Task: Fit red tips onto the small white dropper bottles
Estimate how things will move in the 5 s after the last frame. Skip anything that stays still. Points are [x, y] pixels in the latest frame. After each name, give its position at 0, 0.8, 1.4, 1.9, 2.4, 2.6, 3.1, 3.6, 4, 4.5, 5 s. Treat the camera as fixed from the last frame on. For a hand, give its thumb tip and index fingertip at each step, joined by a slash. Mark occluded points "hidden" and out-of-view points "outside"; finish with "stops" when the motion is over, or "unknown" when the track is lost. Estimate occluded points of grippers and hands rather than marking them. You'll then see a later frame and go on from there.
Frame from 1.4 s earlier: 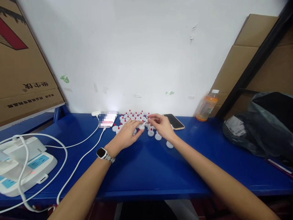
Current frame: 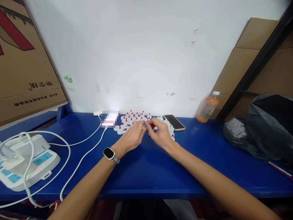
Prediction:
white dropper cap: [144, 126] [150, 136] stops
white dropper cap: hidden hidden hidden [142, 124] [136, 126] [138, 126] [143, 126] [143, 125] [145, 127] [148, 127] hidden
small red tip: hidden hidden hidden hidden hidden [142, 127] [145, 123] [144, 121] [146, 123] [148, 123] hidden
left hand: [146, 129]/[147, 129] [146, 126]/[141, 132] [153, 119]/[151, 123] [145, 128]/[145, 123] [139, 128]/[139, 124] [141, 129]/[141, 126] [145, 131]/[146, 128] [145, 129]/[146, 124] [143, 128]/[142, 125] [144, 128]/[144, 128] [158, 125]/[157, 126]
right hand: [148, 124]/[149, 129] [151, 134]/[150, 135] [159, 116]/[157, 117] [147, 121]/[144, 121] [143, 132]/[144, 133] [144, 129]/[144, 130] [145, 121]/[146, 125] [144, 120]/[146, 123] [147, 123]/[147, 124] [150, 120]/[149, 119] [166, 125]/[165, 126]

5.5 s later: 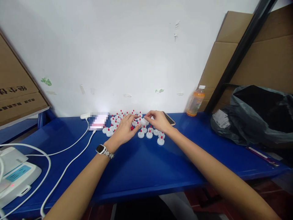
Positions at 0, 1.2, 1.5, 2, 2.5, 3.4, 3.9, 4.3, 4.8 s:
white dropper cap: [143, 122] [127, 129] [128, 127] [128, 130] [129, 130] [129, 130] [131, 125] [137, 130] hidden
small red tip: hidden [129, 125] [131, 121] [129, 124] [130, 124] [129, 125] [132, 120] [137, 126] hidden
left hand: [141, 124]/[140, 119] [130, 132]/[130, 130] [130, 132]/[130, 129] [130, 132]/[130, 132] [131, 133]/[130, 133] [131, 132]/[132, 130] [132, 133]/[130, 118] [128, 132]/[133, 131] [136, 128]/[140, 129]
right hand: [145, 117]/[145, 119] [129, 123]/[133, 127] [130, 120]/[132, 125] [130, 123]/[130, 126] [131, 124]/[132, 125] [131, 124]/[134, 130] [131, 120]/[134, 123] [137, 127]/[137, 130] [155, 124]/[153, 125]

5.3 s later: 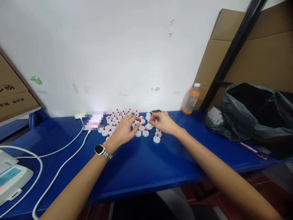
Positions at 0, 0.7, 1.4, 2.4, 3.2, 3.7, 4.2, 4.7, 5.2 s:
white dropper cap: [149, 126] [119, 127] [123, 128] [128, 130] [152, 140] [147, 140] [141, 142] hidden hidden
white dropper cap: hidden hidden hidden hidden hidden hidden hidden [159, 128] [146, 125]
small red tip: hidden hidden [125, 123] [129, 123] [150, 131] [148, 136] [142, 138] hidden hidden
left hand: [140, 124]/[141, 122] [121, 130]/[122, 128] [126, 131]/[127, 127] [131, 134]/[132, 129] [138, 139]/[139, 133] [139, 140]/[138, 132] [142, 146]/[140, 143] [143, 139]/[142, 131] [147, 131]/[148, 122]
right hand: [150, 122]/[150, 124] [129, 128]/[130, 129] [122, 123]/[126, 125] [129, 124]/[132, 130] [151, 131]/[148, 130] [149, 140]/[149, 140] [142, 142]/[143, 143] [158, 129]/[159, 121] [149, 124]/[150, 124]

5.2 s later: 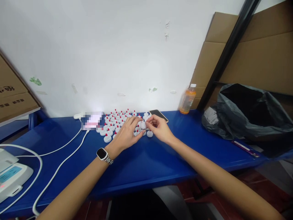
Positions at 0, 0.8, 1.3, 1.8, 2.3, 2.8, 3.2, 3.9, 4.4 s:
white dropper cap: [143, 125] [116, 129] [122, 131] [128, 126] [140, 111] hidden hidden hidden hidden
white dropper cap: hidden hidden hidden hidden hidden [147, 119] [132, 120] [117, 131] [121, 130]
small red tip: hidden [123, 127] [124, 126] [129, 122] [140, 107] hidden hidden hidden hidden
left hand: [144, 130]/[145, 122] [118, 133]/[119, 131] [124, 134]/[124, 132] [131, 130]/[132, 124] [133, 121]/[133, 117] [135, 122]/[135, 120] [135, 126]/[133, 117] [119, 133]/[121, 128] [122, 133]/[122, 132]
right hand: [146, 123]/[147, 124] [125, 129]/[126, 130] [123, 125]/[125, 128] [131, 122]/[132, 127] [141, 108]/[140, 109] [144, 114]/[145, 115] [135, 116]/[134, 117] [127, 126]/[128, 126] [122, 121]/[124, 124]

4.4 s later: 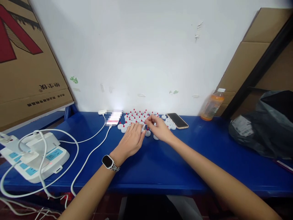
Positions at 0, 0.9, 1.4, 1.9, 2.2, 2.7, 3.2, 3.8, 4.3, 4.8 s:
white dropper cap: [144, 128] [161, 116] [162, 115] hidden hidden hidden hidden hidden hidden hidden
white dropper cap: hidden hidden hidden [164, 114] [154, 120] [140, 127] [139, 128] [146, 125] [152, 121] [166, 112]
small red tip: [146, 123] [163, 112] [162, 110] hidden hidden hidden hidden hidden hidden hidden
small red tip: hidden hidden hidden hidden hidden hidden [144, 125] [148, 120] [154, 117] [169, 110]
left hand: [145, 132]/[144, 131] [163, 125]/[160, 116] [158, 125]/[158, 124] [157, 124]/[157, 123] [157, 128]/[154, 118] [143, 130]/[143, 127] [142, 130]/[141, 127] [148, 130]/[147, 126] [155, 124]/[155, 120] [166, 121]/[163, 108]
right hand: [146, 120]/[147, 124] [164, 111]/[165, 113] [162, 110]/[161, 111] [166, 112]/[165, 112] [159, 117]/[158, 118] [148, 127]/[148, 127] [146, 125]/[146, 126] [149, 119]/[149, 121] [155, 116]/[156, 120] [169, 109]/[171, 112]

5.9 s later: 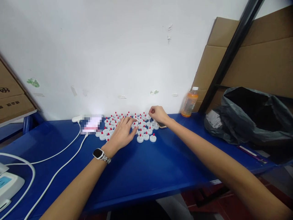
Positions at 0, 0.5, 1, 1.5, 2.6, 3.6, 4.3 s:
white dropper cap: hidden [119, 128] [117, 130] [122, 130] [150, 114] hidden hidden
white dropper cap: hidden hidden hidden hidden hidden [147, 121] [113, 130]
small red tip: hidden hidden [124, 130] [124, 126] [151, 110] hidden hidden
left hand: [138, 127]/[138, 122] [119, 132]/[120, 127] [118, 134]/[120, 131] [124, 135]/[125, 131] [139, 126]/[137, 123] [139, 128]/[139, 124] [116, 133]/[115, 131]
right hand: [151, 114]/[149, 115] [127, 126]/[128, 128] [125, 130]/[126, 131] [122, 126]/[125, 126] [153, 111]/[152, 111] [148, 118]/[147, 119] [123, 132]/[125, 132]

